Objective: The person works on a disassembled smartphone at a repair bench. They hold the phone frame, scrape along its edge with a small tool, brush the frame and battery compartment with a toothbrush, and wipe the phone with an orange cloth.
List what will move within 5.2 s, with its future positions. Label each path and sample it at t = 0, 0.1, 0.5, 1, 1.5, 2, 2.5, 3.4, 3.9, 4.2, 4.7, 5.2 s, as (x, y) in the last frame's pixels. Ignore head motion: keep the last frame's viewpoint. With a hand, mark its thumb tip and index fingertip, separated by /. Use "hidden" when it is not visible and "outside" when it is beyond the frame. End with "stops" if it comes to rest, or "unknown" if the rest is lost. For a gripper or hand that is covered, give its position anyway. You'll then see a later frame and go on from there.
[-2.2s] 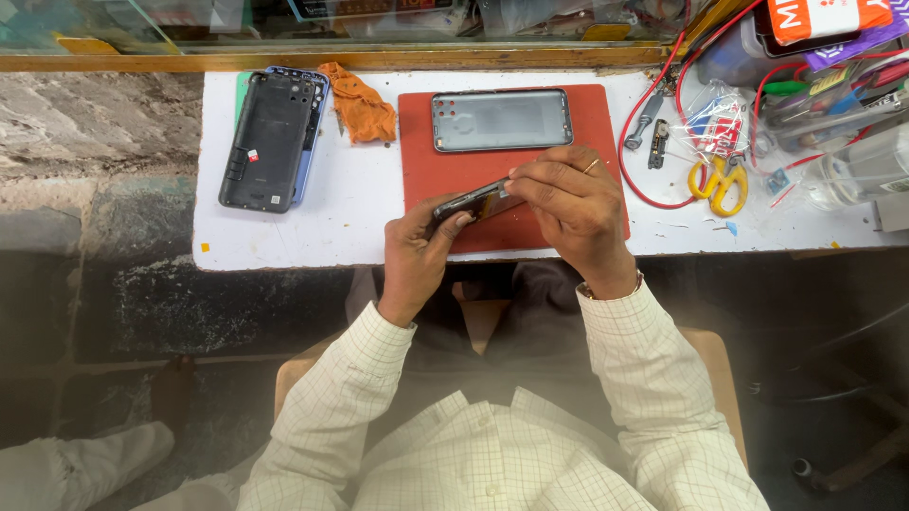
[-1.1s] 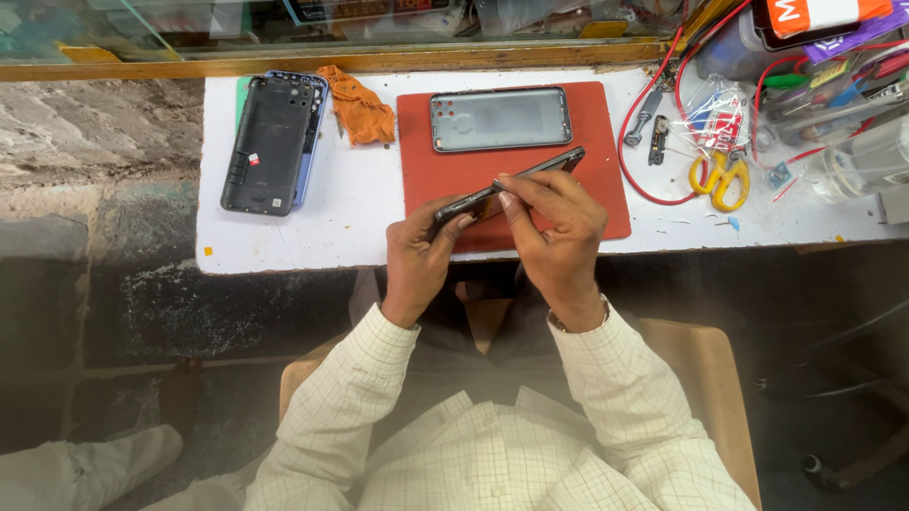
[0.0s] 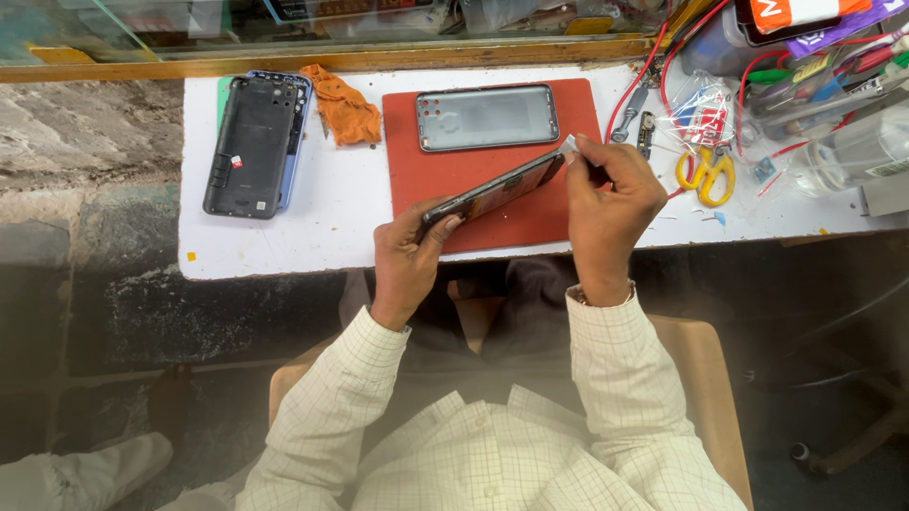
black opened smartphone with exposed battery: (496, 187) (496, 187) (496, 187) (495, 185) (495, 186) (494, 185) (516, 172) (493, 180) (509, 176) stops
small metal scraper blade: (568, 146) (571, 145) (532, 168) (524, 167) (582, 141) (619, 153) (626, 143) hidden hidden hidden hidden hidden
white and purple toothbrush: hidden hidden hidden hidden hidden hidden hidden hidden hidden (630, 388) (540, 280) (653, 199)
left hand: (456, 218)/(451, 197) (456, 218)/(451, 197) (455, 218)/(451, 198) (454, 217)/(449, 198) (453, 217)/(449, 197) (452, 209)/(453, 193) (461, 189)/(459, 173) (449, 195)/(448, 179) (463, 197)/(461, 178) stops
right hand: (572, 153)/(579, 140) (577, 152)/(584, 138) (533, 175)/(535, 159) (526, 175)/(529, 158) (581, 151)/(590, 138) (614, 131)/(610, 134) (631, 105)/(617, 108) unknown

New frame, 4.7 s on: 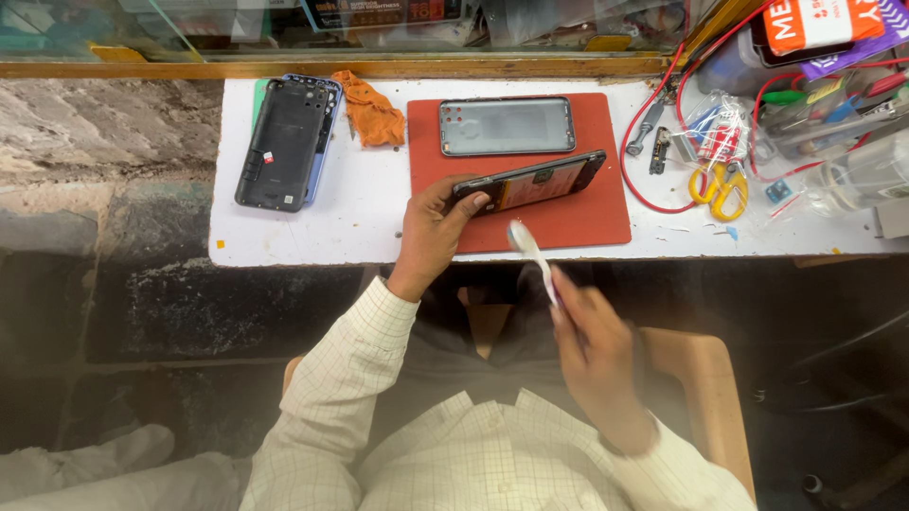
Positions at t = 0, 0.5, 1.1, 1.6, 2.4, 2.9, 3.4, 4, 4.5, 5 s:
black opened smartphone with exposed battery: (528, 180) (528, 181) (523, 182) (520, 184) (517, 166) (544, 170) (540, 150) (540, 150) (535, 155) (527, 163)
white and purple toothbrush: (550, 284) (663, 209) (642, 217) (688, 211) (659, 169) (634, 153) (570, 225) (550, 234) (613, 202) (620, 179)
left hand: (482, 197)/(484, 182) (482, 199)/(484, 183) (478, 198)/(479, 182) (477, 200)/(478, 184) (462, 183)/(468, 170) (523, 201)/(502, 137) (543, 170)/(548, 132) (546, 170)/(550, 124) (541, 175)/(546, 132) (534, 173)/(536, 139)
right hand: (558, 315)/(551, 278) (651, 240)/(648, 195) (628, 255)/(627, 211) (659, 238)/(664, 203) (600, 201)/(626, 165) (575, 173)/(588, 154) (582, 237)/(600, 187) (585, 268)/(585, 211) (608, 241)/(608, 183) (608, 206)/(612, 172)

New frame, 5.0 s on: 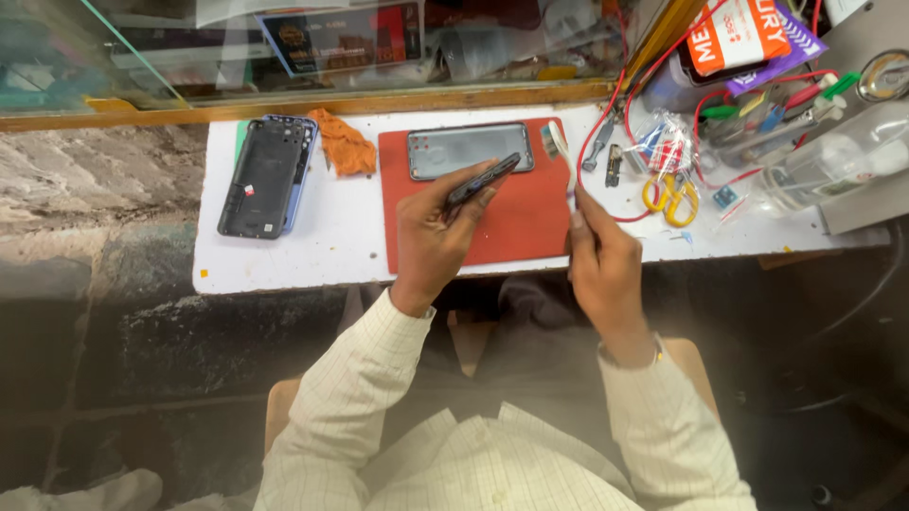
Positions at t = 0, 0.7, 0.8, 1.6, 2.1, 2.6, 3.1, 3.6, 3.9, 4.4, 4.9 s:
black opened smartphone with exposed battery: (481, 180) (471, 202) (484, 203) (487, 204) (486, 203) (481, 203) (481, 203) (480, 203) (494, 189) (499, 180) (492, 183)
white and purple toothbrush: (574, 192) (540, 176) (548, 177) (554, 234) (476, 251) (504, 243) (566, 218) (576, 251) (611, 158) (542, 162) (598, 174)
left hand: (489, 189)/(488, 158) (433, 221)/(428, 202) (445, 223)/(442, 202) (450, 219)/(450, 207) (447, 220)/(447, 210) (446, 219)/(446, 205) (446, 220)/(445, 208) (442, 217)/(441, 205) (441, 206)/(445, 192) (494, 199)/(486, 150) (485, 187)/(493, 164)
right hand: (565, 217)/(566, 186) (517, 203)/(522, 184) (529, 202)/(535, 182) (558, 262)/(557, 213) (496, 282)/(487, 233) (512, 274)/(510, 223) (571, 245)/(571, 199) (576, 260)/(574, 236) (560, 194)/(570, 167) (505, 187)/(507, 169) (606, 186)/(605, 166)

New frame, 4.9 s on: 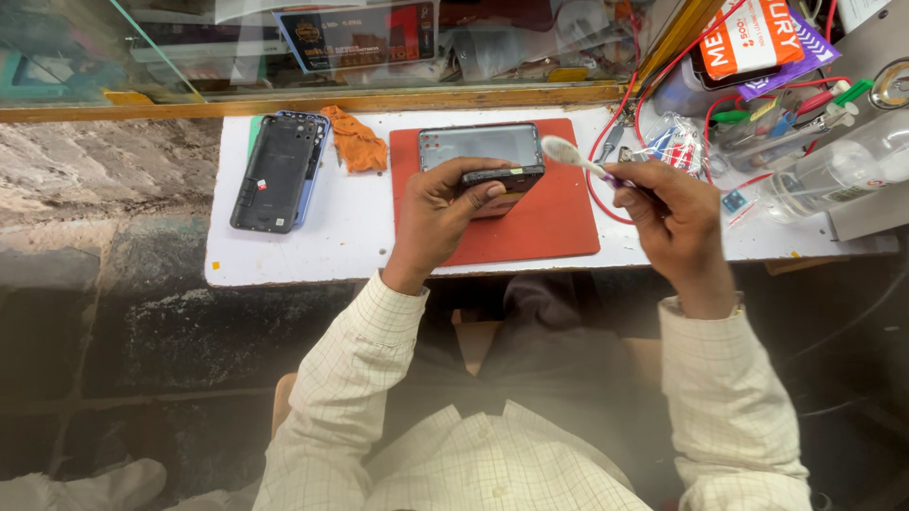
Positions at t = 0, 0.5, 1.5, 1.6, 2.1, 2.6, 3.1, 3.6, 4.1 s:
black opened smartphone with exposed battery: (503, 182) (511, 190) (501, 190) (499, 183) (477, 175) (494, 186) (514, 183) stops
white and purple toothbrush: (608, 175) (566, 186) (657, 196) (695, 204) (583, 204) (553, 177) (603, 249) (579, 244) (613, 224)
left hand: (496, 186)/(504, 163) (504, 191)/(511, 174) (494, 191)/(504, 172) (487, 185)/(494, 165) (396, 169)/(400, 156) (494, 210)/(464, 155) (517, 197)/(513, 169) stops
right hand: (616, 187)/(616, 167) (589, 197)/(572, 174) (669, 206)/(665, 190) (679, 214)/(674, 192) (527, 217)/(540, 200) (527, 184)/(532, 161) (582, 260)/(591, 225) (573, 265)/(582, 222) (598, 252)/(606, 211)

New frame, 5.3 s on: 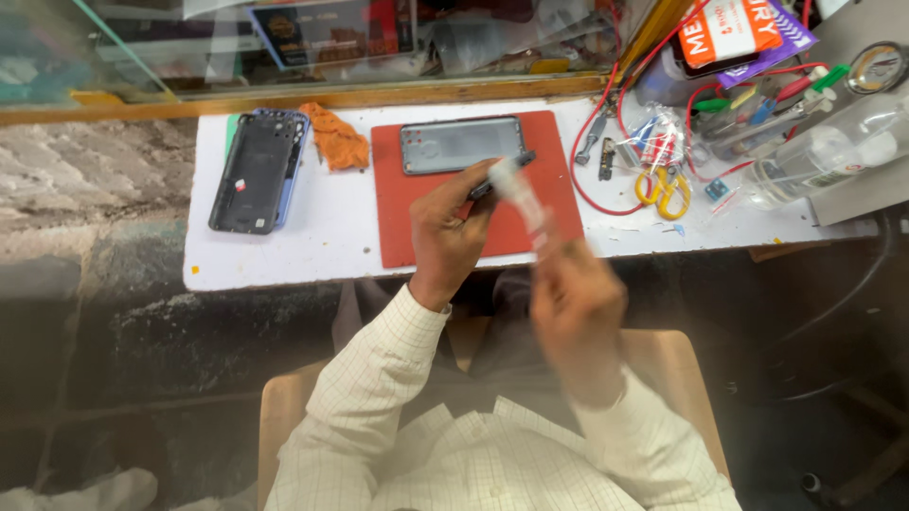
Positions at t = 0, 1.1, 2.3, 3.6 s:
black opened smartphone with exposed battery: (497, 177) (536, 344) (564, 280) (476, 191)
white and purple toothbrush: (540, 234) (650, 334) (597, 298) (646, 156)
left hand: (498, 192)/(499, 159) (534, 444)/(580, 422) (532, 342)/(514, 285) (445, 206)/(445, 192)
right hand: (541, 250)/(545, 201) (575, 319)/(572, 301) (539, 308)/(517, 293) (650, 176)/(651, 153)

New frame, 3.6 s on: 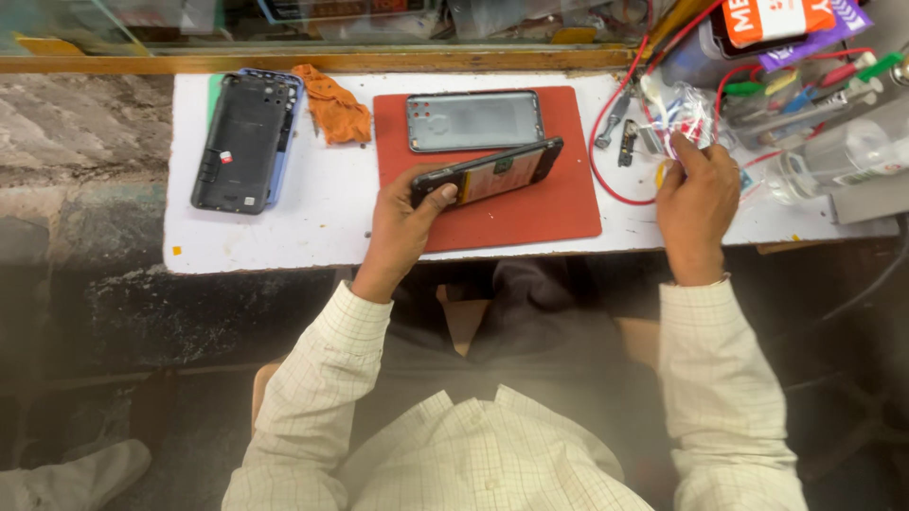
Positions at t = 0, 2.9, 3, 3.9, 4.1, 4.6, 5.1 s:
black opened smartphone with exposed battery: (487, 173) (477, 175) (479, 174) (505, 163) (499, 165) (505, 162) (485, 174)
orange cloth: (335, 108) hidden hidden (458, 154) (457, 163) (439, 157) (560, 137)

